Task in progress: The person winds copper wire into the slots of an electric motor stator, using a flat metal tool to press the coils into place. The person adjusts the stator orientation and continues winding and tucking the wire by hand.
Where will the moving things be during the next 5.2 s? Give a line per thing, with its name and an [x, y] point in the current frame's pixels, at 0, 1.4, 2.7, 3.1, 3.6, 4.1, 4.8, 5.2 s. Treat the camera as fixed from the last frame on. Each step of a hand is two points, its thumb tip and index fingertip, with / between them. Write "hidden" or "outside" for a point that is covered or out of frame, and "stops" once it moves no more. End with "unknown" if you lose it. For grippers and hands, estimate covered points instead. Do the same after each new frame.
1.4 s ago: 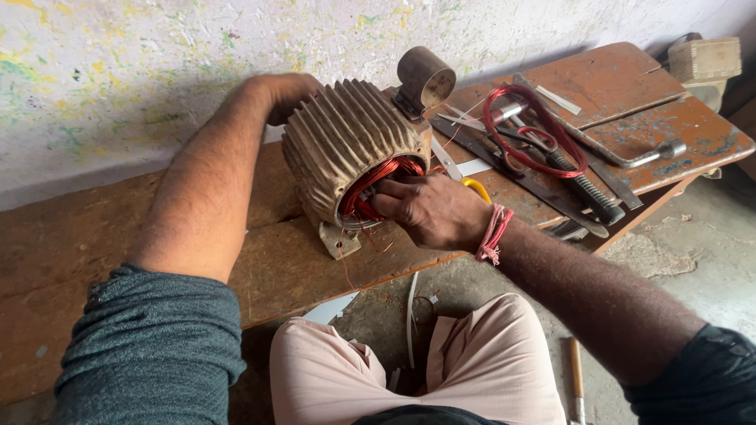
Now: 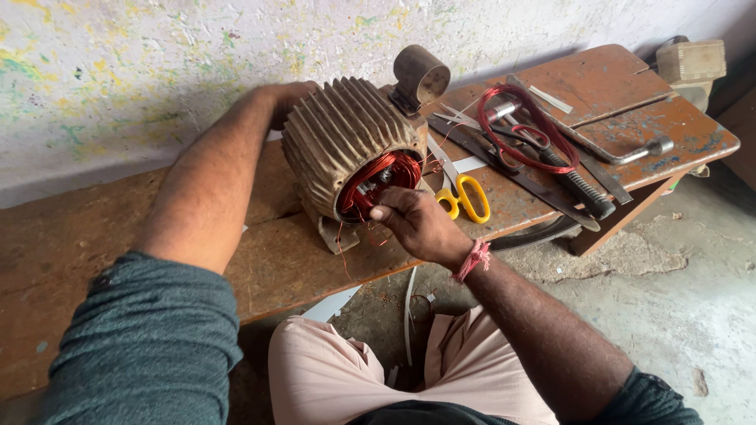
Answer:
left hand: [330, 111]/[327, 120] [394, 287]/[363, 237] [400, 244]/[386, 217] [398, 239]/[390, 212] [391, 242]/[394, 219] [390, 242]/[382, 194] [398, 253]/[389, 202] [385, 250]/[384, 219]
right hand: [369, 212]/[383, 219] [401, 232]/[396, 190] [397, 229]/[381, 194] [392, 220]/[383, 181] [389, 238]/[380, 194] [382, 245]/[381, 207] [380, 246]/[376, 205] [379, 228]/[385, 198]

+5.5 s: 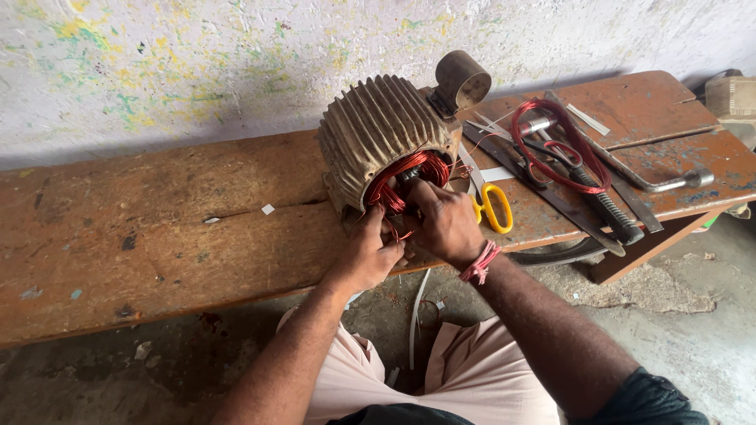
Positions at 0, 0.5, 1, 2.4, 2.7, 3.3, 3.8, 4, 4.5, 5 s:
left hand: [404, 240]/[400, 207] [408, 241]/[394, 196] [413, 240]/[404, 183] [413, 241]/[402, 244] [362, 221]/[369, 214] [348, 108]/[346, 116] [359, 114]/[349, 121] [368, 109]/[357, 117] [352, 104]/[354, 117] [343, 101]/[344, 108]
right hand: [400, 214]/[413, 198] [411, 215]/[410, 190] [410, 227]/[409, 197] [401, 225]/[409, 204] [413, 218]/[408, 201] [409, 209]/[399, 199] [405, 213]/[393, 201] [406, 213]/[396, 200] [414, 215]/[411, 190] [409, 229]/[412, 198]

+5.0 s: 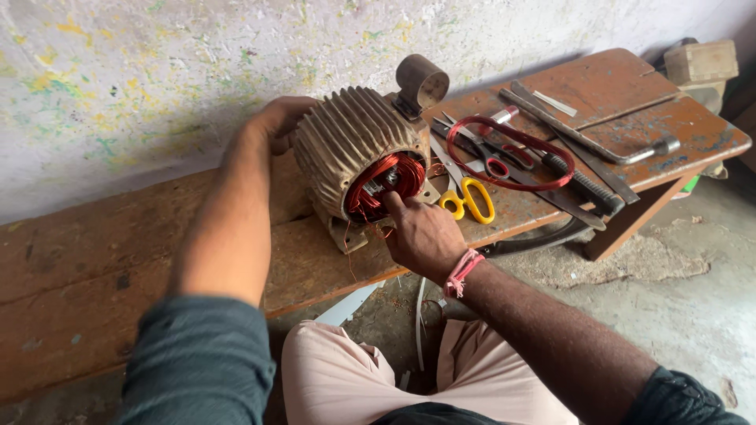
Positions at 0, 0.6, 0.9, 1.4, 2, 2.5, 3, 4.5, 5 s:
left hand: [316, 117]/[319, 123] [399, 279]/[383, 220] [402, 261]/[378, 202] [399, 244]/[383, 220] [400, 250]/[388, 212] [396, 243]/[382, 216] [394, 241]/[377, 191] [397, 239]/[388, 233] [389, 245]/[387, 241]
right hand: [395, 231]/[394, 201] [404, 233]/[387, 195] [403, 232]/[391, 198] [408, 232]/[388, 192] [405, 234]/[395, 211] [383, 227]/[386, 197] [389, 222]/[396, 202] [407, 231]/[383, 184] [384, 223]/[380, 185]

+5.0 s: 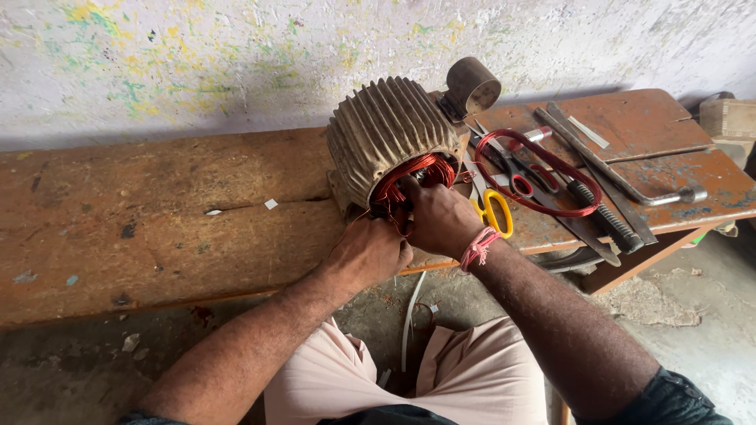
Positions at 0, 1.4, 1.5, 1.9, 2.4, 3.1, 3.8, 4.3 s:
left hand: [402, 241]/[400, 236] [399, 235]/[397, 215] [398, 235]/[394, 216] [399, 242]/[396, 214] [398, 243]/[397, 191] [413, 244]/[410, 186] [412, 241]/[399, 205] [400, 244]/[396, 236]
right hand: [402, 217]/[405, 179] [418, 197]/[417, 191] [417, 201]/[414, 195] [418, 222]/[410, 188] [413, 224]/[413, 191] [411, 226]/[414, 193] [425, 234]/[419, 179] [400, 224]/[410, 186]

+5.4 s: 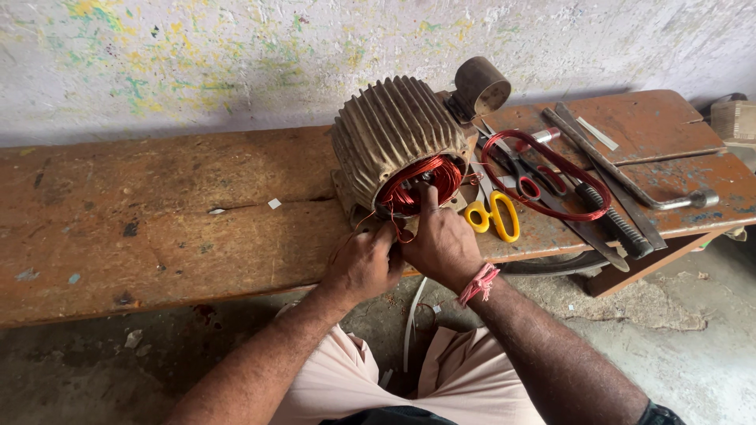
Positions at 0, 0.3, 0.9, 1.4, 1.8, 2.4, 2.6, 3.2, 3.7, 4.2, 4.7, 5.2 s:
left hand: [399, 251]/[394, 236] [396, 250]/[394, 238] [395, 247]/[399, 229] [414, 248]/[412, 205] [416, 251]/[416, 214] [411, 225]/[415, 193] [397, 235]/[401, 195] [402, 239]/[407, 198] [401, 238]/[404, 207] [420, 230]/[413, 177] [412, 228]/[406, 173] [411, 94]/[413, 62]
right hand: [400, 234]/[430, 183] [414, 225]/[426, 194] [411, 213]/[425, 202] [421, 210]/[416, 184] [422, 201]/[408, 188] [420, 228]/[418, 191] [420, 224]/[413, 188] [418, 227]/[412, 192] [413, 234]/[417, 200] [414, 244]/[413, 212] [423, 218]/[419, 186] [412, 212]/[421, 196]

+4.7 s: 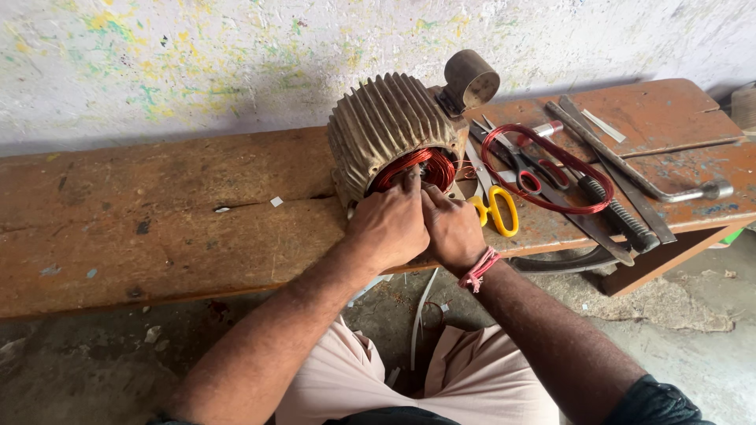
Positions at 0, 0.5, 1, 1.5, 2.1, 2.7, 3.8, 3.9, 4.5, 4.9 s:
left hand: [408, 223]/[402, 169] [403, 92]/[404, 60] [394, 99]/[399, 87] stops
right hand: [422, 214]/[417, 183] [408, 208]/[416, 192] [410, 214]/[417, 181] [426, 200]/[427, 199] [430, 210]/[413, 191] [415, 206]/[407, 178] [405, 224]/[418, 179] [413, 211]/[420, 179] [411, 204]/[414, 187] [419, 190]/[418, 188]

